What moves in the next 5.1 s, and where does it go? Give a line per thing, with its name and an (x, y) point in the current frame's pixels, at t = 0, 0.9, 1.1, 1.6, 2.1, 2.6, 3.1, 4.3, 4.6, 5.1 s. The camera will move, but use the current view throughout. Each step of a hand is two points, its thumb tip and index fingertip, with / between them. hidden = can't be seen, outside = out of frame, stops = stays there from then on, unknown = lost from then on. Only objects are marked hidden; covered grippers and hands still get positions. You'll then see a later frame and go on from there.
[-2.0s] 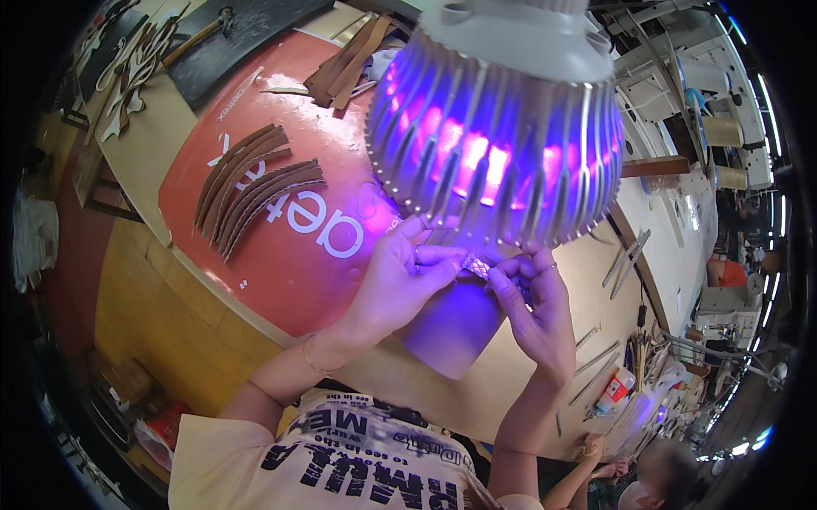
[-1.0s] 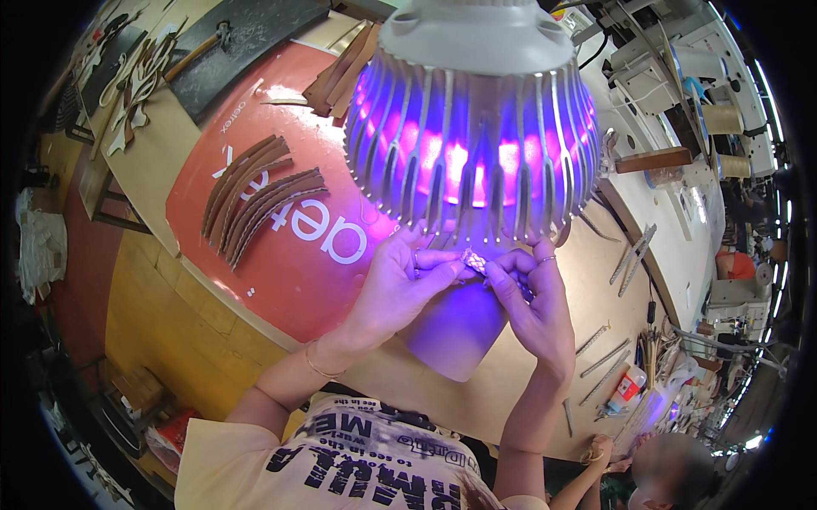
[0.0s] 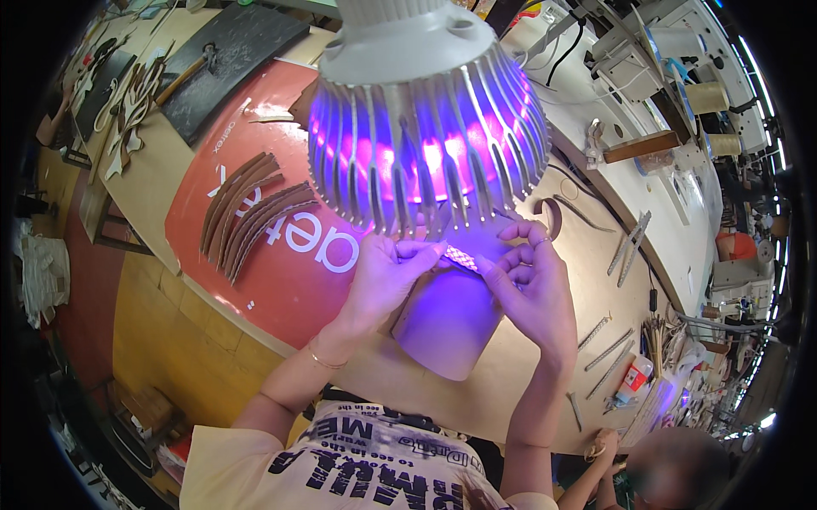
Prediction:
brown leather strap with silver braid: (461, 259) (464, 256) (465, 256) (470, 259) (498, 273) (495, 274) (499, 278) (498, 281) (494, 280) (480, 298)
left hand: (436, 247)/(429, 221) (441, 241)/(422, 238) (443, 242)/(422, 244) (440, 264)/(455, 230) (448, 294)/(475, 252) (446, 302)/(478, 265) (442, 303)/(478, 260) unknown
right hand: (482, 265)/(504, 237) (490, 260)/(515, 237) (492, 260)/(518, 238) (490, 261)/(518, 235) (527, 284)/(538, 290) (528, 283)/(530, 294) (525, 284)/(522, 298) (526, 296)/(510, 310) (505, 289)/(489, 301) (500, 297)/(496, 316)

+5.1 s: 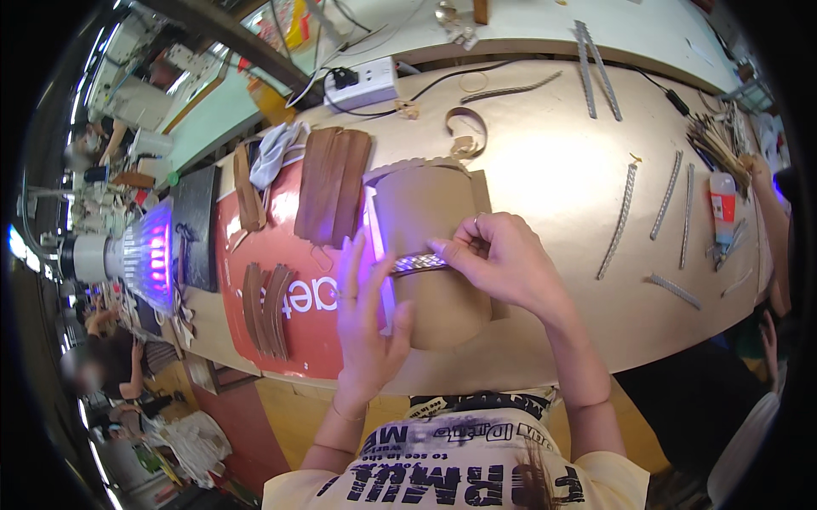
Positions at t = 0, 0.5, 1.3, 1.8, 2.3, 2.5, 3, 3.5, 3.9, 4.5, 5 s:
brown leather strap with silver braid: (419, 263) (427, 257) (418, 253) (405, 257) (422, 252) (423, 251) (426, 251) (427, 253) (425, 254) (429, 247) (424, 254)
left hand: (416, 301)/(399, 251) (477, 329)/(446, 259) (480, 333)/(438, 263) (488, 328)/(434, 256) (492, 336)/(435, 255) (490, 338)/(434, 255) (491, 340)/(435, 257) (492, 342)/(434, 258) (490, 344)/(432, 259) (487, 341)/(424, 251) (473, 345)/(411, 255)
right hand: (441, 246)/(467, 261) (446, 243)/(469, 257) (447, 228)/(479, 244) (404, 246)/(438, 245) (450, 235)/(473, 240) (450, 232)/(472, 237) (458, 235)/(476, 241) (456, 235)/(474, 245) (460, 238)/(491, 250) (478, 216)/(486, 223) (460, 276)/(452, 236)

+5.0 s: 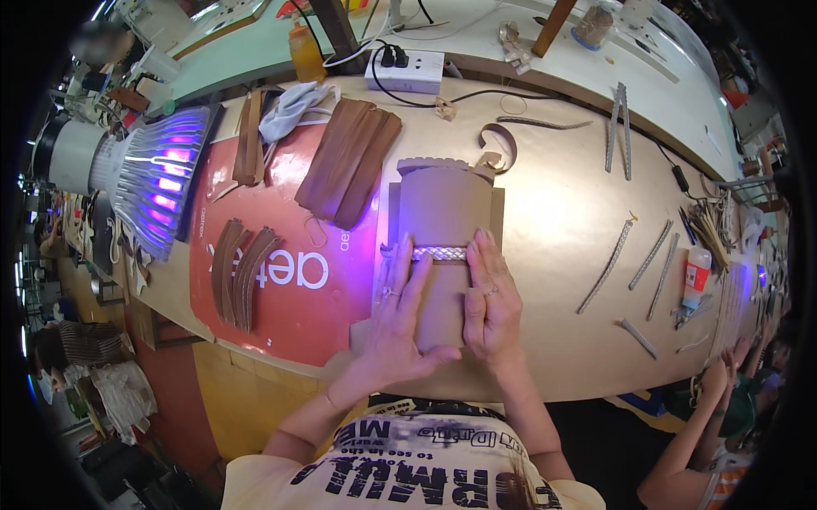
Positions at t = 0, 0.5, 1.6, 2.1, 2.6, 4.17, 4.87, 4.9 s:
brown leather strap with silver braid: (438, 254) (432, 229) (368, 302) (295, 267) (243, 246) hidden hidden hidden
silver braided strip: (608, 266) (608, 266) (608, 266) (608, 266) (608, 266) (494, 270) (505, 253) (505, 252)
left hand: (467, 351)/(425, 252) (372, 261)/(386, 240) (326, 282)/(354, 282) (297, 273)/(288, 263) (247, 257)/(236, 250) (413, 280)/(413, 258) (374, 166)/(379, 149) (362, 147)/(368, 134)
right hand: (466, 283)/(468, 243) (472, 262)/(484, 241) (428, 354)/(431, 344) (488, 322)/(489, 306) (558, 288)/(564, 277) (483, 257)/(470, 233) (495, 259)/(497, 258) (493, 257)/(495, 256)

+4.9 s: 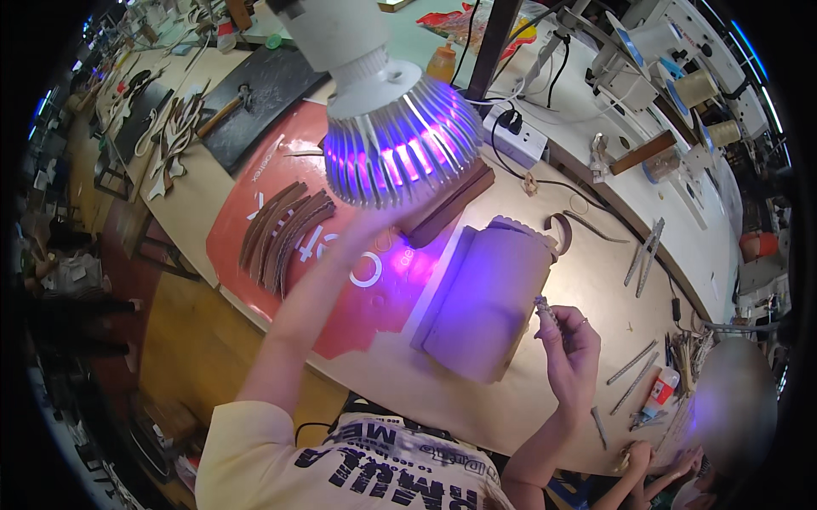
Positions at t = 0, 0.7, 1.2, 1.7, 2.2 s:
silver braided strip: (546, 315) (549, 311) (547, 245) (478, 135) (474, 139)
left hand: (469, 182)/(477, 173) (458, 143)/(462, 136) (441, 151)/(444, 144) (451, 150)/(455, 136) (283, 266)/(285, 252)
right hand: (543, 315)/(538, 315) (538, 307)/(535, 309) (527, 250)/(541, 238) (472, 147)/(477, 146) (468, 144)/(482, 140)

